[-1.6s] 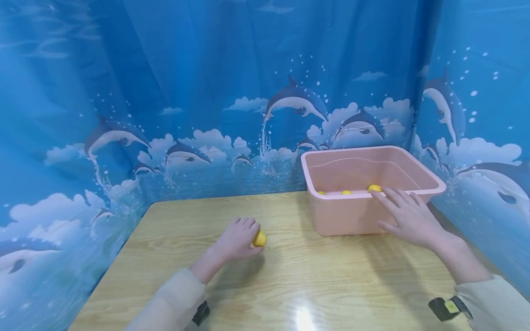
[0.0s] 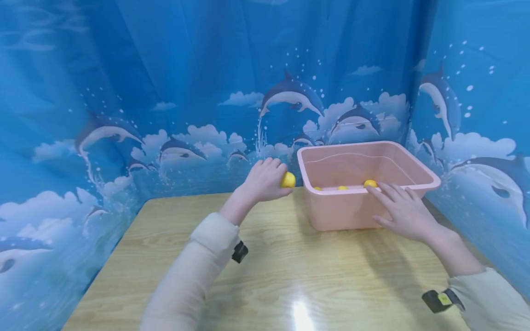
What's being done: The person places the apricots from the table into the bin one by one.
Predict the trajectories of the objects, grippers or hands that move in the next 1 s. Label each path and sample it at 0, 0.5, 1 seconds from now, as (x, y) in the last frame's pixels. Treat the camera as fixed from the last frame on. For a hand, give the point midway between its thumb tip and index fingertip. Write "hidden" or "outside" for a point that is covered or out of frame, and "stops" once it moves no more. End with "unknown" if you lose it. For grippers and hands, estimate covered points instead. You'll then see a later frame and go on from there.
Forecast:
yellow apricot: (287, 180) (305, 170) (326, 173)
left hand: (288, 183) (305, 171) (324, 174)

